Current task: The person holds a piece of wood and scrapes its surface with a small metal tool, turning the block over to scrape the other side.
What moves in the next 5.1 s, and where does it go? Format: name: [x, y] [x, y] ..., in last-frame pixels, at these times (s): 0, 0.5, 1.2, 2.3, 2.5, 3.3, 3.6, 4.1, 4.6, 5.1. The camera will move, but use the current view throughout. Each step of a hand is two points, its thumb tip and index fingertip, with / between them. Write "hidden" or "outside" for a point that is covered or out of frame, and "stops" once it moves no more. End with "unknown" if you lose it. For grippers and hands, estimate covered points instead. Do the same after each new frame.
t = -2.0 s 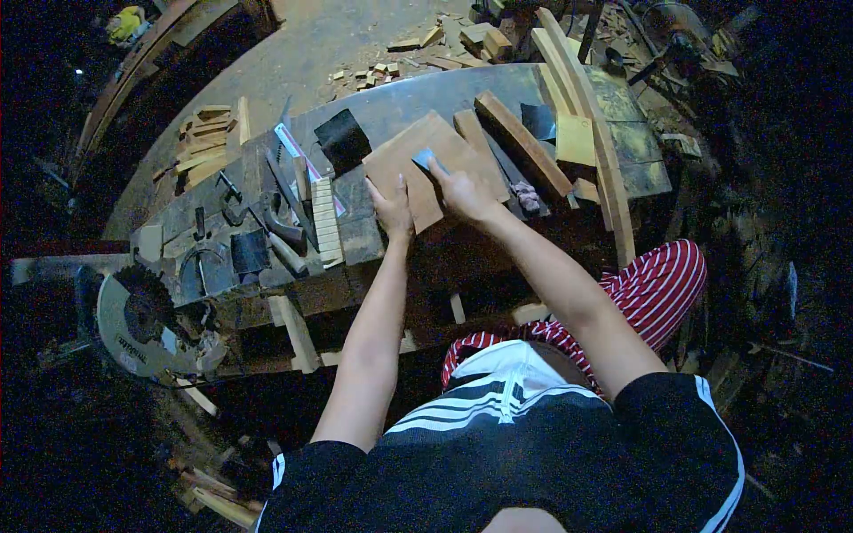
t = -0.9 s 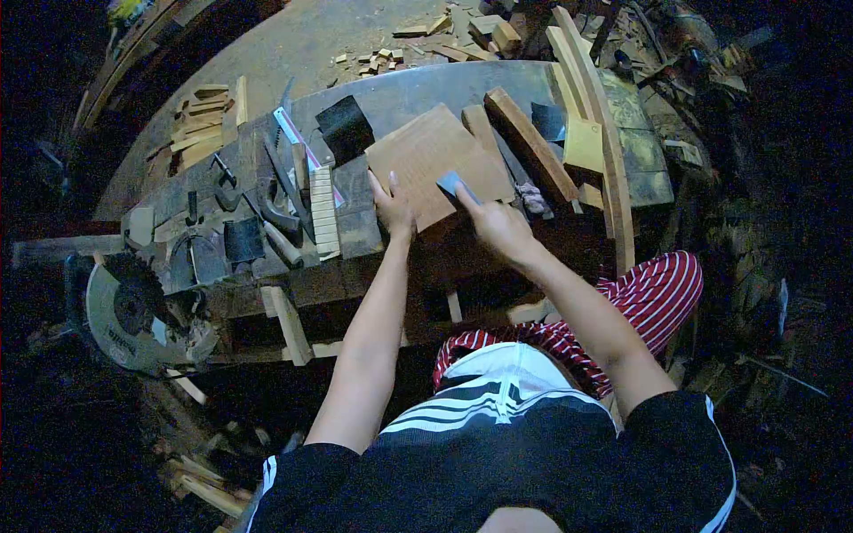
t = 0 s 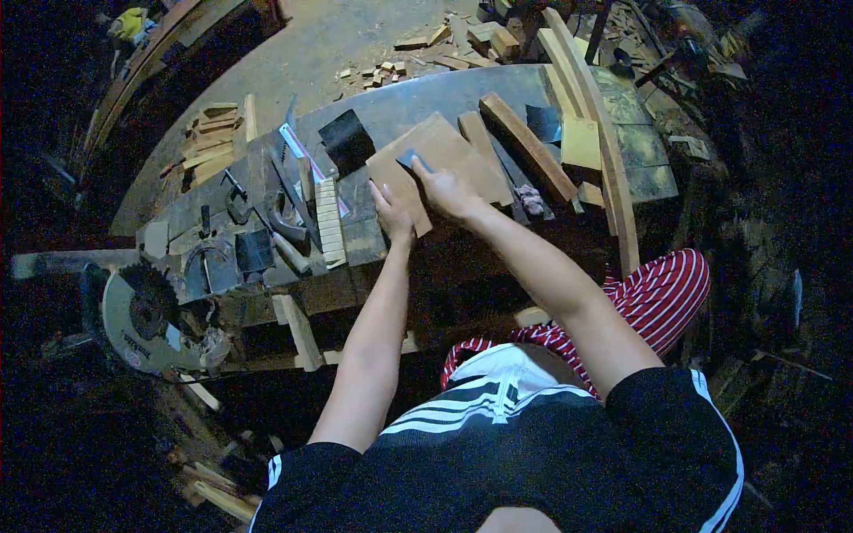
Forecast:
small metal scraper: [414, 165] [408, 170] [434, 173] [458, 146] [494, 185] [506, 191] [460, 138] [451, 132] [463, 154] [465, 173]
left hand: [385, 184]/[367, 179] [383, 184]/[366, 177] [393, 183]/[371, 170] [424, 173]/[408, 149] stops
right hand: [431, 182]/[416, 155] [425, 189]/[408, 163] [458, 193]/[439, 165] [472, 167]/[458, 140] [518, 216]/[497, 181] [532, 221]/[509, 188] [477, 160]/[464, 135] [466, 153]/[454, 132] [486, 180]/[467, 149] [492, 203]/[470, 172]

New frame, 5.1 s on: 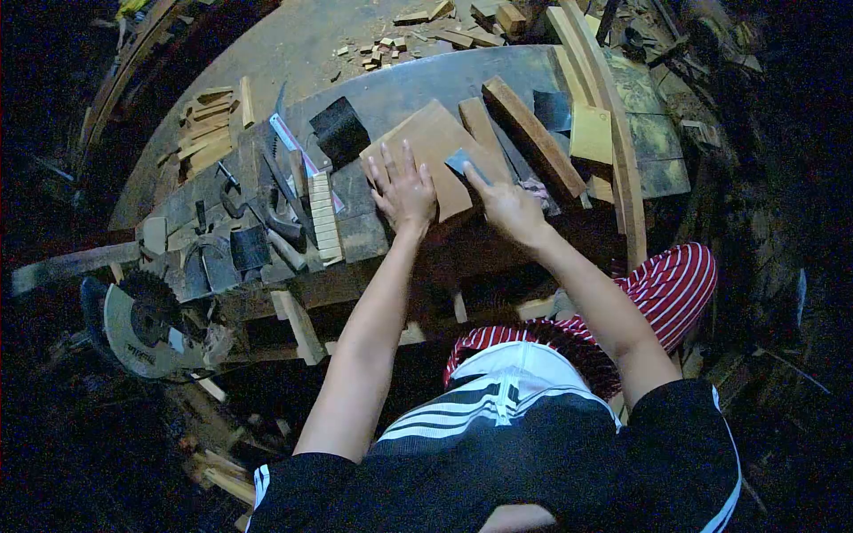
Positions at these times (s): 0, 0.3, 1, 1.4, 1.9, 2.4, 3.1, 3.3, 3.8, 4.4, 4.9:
small metal scraper: [465, 168] [434, 126] [448, 153] [466, 195] [460, 216] [449, 226] [416, 215] [432, 241] [431, 242] [412, 210] [398, 187]
left hand: [422, 168]/[406, 143] [423, 167]/[406, 143] [395, 170]/[364, 152] [395, 172]/[362, 161] [384, 178]/[361, 166] [384, 181]/[364, 168] [383, 183]/[369, 168] [374, 182]/[378, 164] [351, 193]/[376, 166] [355, 195]/[374, 166] [390, 182]/[373, 173]
right hand: [495, 202]/[471, 168] [454, 146]/[437, 123] [470, 180]/[448, 147] [493, 221]/[468, 190] [488, 244]/[463, 212] [479, 256]/[453, 224] [444, 240]/[418, 210] [462, 265]/[434, 239] [464, 269]/[434, 240] [439, 233]/[414, 207] [428, 215]/[403, 185]

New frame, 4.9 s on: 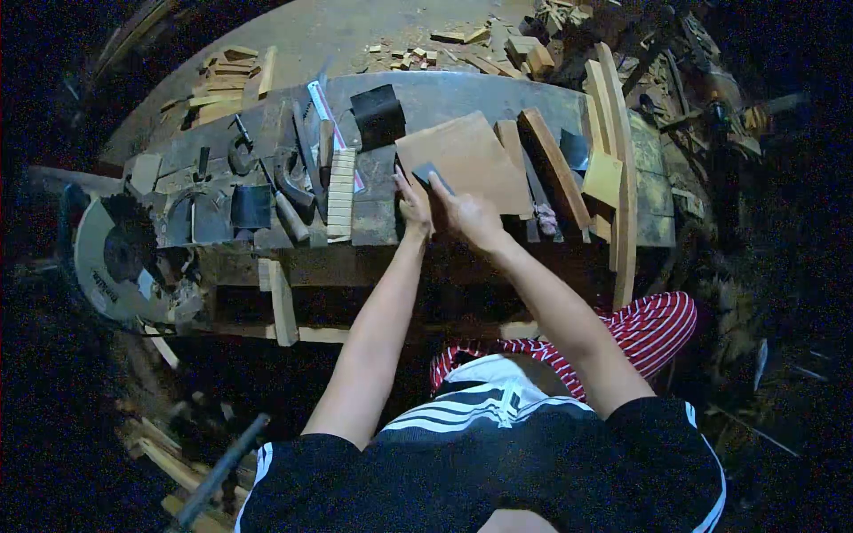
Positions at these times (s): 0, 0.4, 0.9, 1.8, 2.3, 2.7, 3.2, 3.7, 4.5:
small metal scraper: [433, 179] [429, 155] [456, 192] [462, 228] [460, 226] [447, 196] [456, 163] [466, 162] [477, 192]
left hand: [412, 177]/[395, 166] [403, 173]/[396, 163] [409, 170]/[397, 163] [405, 173]/[411, 160] [398, 174]/[421, 162] [399, 170]/[412, 157] [435, 169]/[403, 159] [434, 170]/[408, 159] [436, 169]/[410, 159]
right hand: [455, 212]/[439, 178] [445, 177]/[428, 147] [485, 224]/[462, 187] [484, 261]/[466, 227] [486, 259]/[464, 224] [468, 224]/[452, 192] [476, 188]/[458, 154] [483, 190]/[465, 157] [499, 224]/[483, 189]

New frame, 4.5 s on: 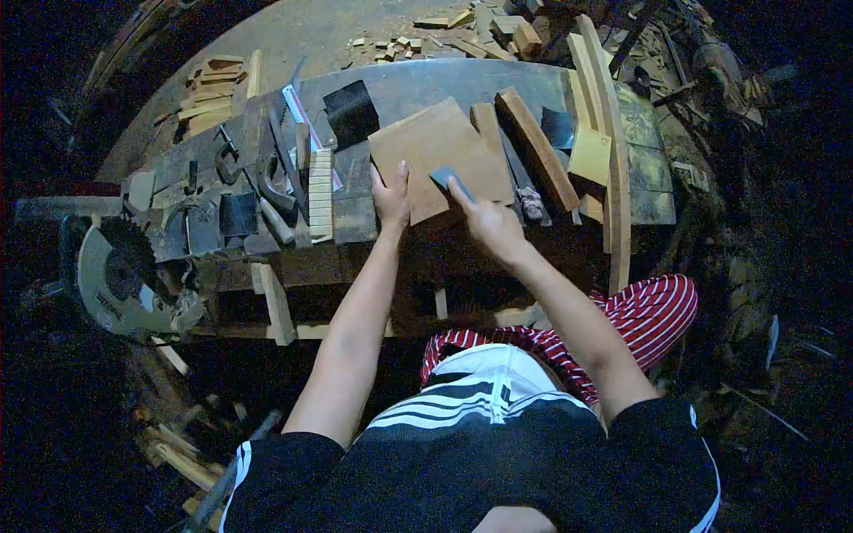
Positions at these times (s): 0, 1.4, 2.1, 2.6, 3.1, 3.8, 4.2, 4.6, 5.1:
small metal scraper: [449, 183] [423, 194] [423, 145] [447, 160] [451, 173] [456, 166] [478, 181] [461, 151] [463, 176]
left hand: [406, 163]/[382, 154] [376, 167]/[378, 157] [397, 161]/[370, 159] [409, 164]/[379, 156] stops
right hand: [474, 213]/[454, 179] [448, 222]/[426, 190] [443, 173]/[421, 140] [471, 185]/[449, 155] [473, 204]/[453, 169] [478, 195]/[456, 158] [506, 220]/[482, 179] [478, 180]/[459, 143] [484, 209]/[465, 171]

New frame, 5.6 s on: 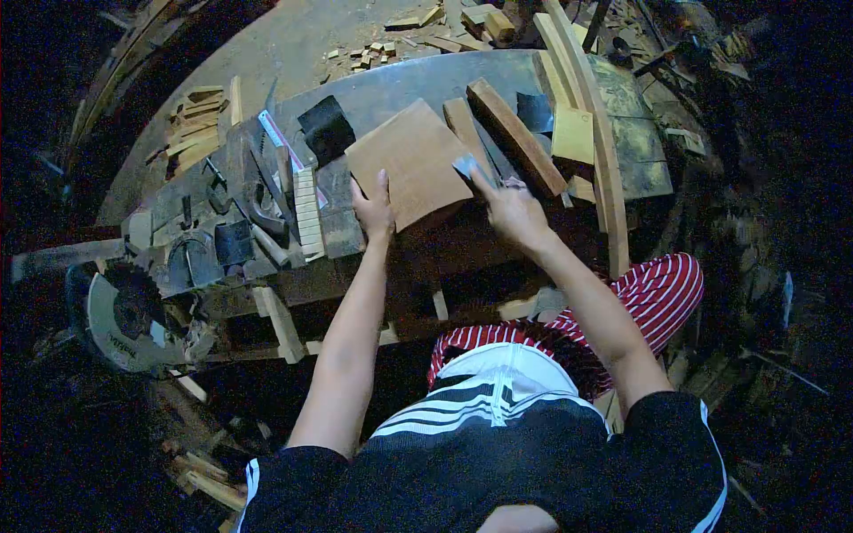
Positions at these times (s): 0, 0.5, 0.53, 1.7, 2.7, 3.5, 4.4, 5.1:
small metal scraper: [472, 172] [492, 191] [489, 187] [467, 167] [411, 125] [429, 157] [471, 190] [468, 169]
right hand: [498, 205]/[476, 167] [519, 227]/[497, 192] [515, 220]/[492, 185] [490, 197]/[468, 165] [428, 145]/[407, 117] [456, 187]/[427, 150] [501, 223]/[474, 187] [494, 202]/[473, 166]

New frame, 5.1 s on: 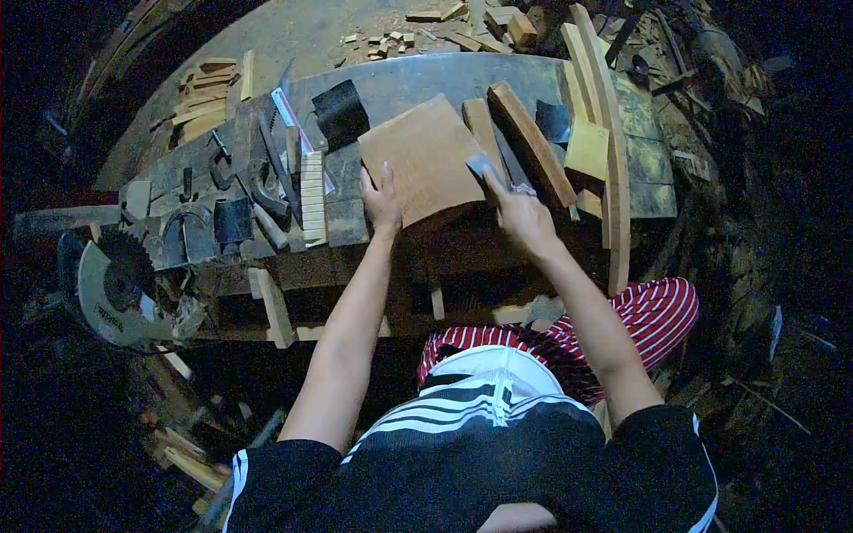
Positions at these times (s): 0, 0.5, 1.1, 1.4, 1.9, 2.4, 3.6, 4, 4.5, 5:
small metal scraper: [484, 171] [487, 197] [465, 209] [430, 134] [419, 177] [414, 208] [420, 214] [405, 150] [416, 133] [450, 161]
left hand: [386, 165]/[369, 161] [380, 164]/[368, 159] [372, 165]/[368, 163] [368, 170]/[365, 163] [371, 170]/[369, 164] [371, 170]/[373, 164] [370, 175]/[374, 163] [384, 165]/[368, 163] stops
right hand: [506, 207]/[489, 168] [506, 235]/[492, 196] [486, 248]/[469, 205] [445, 155]/[427, 125] [443, 207]/[421, 170] [443, 241]/[415, 203] [452, 250]/[425, 212] [428, 176]/[405, 142] [434, 160]/[414, 127] [472, 190]/[455, 155]

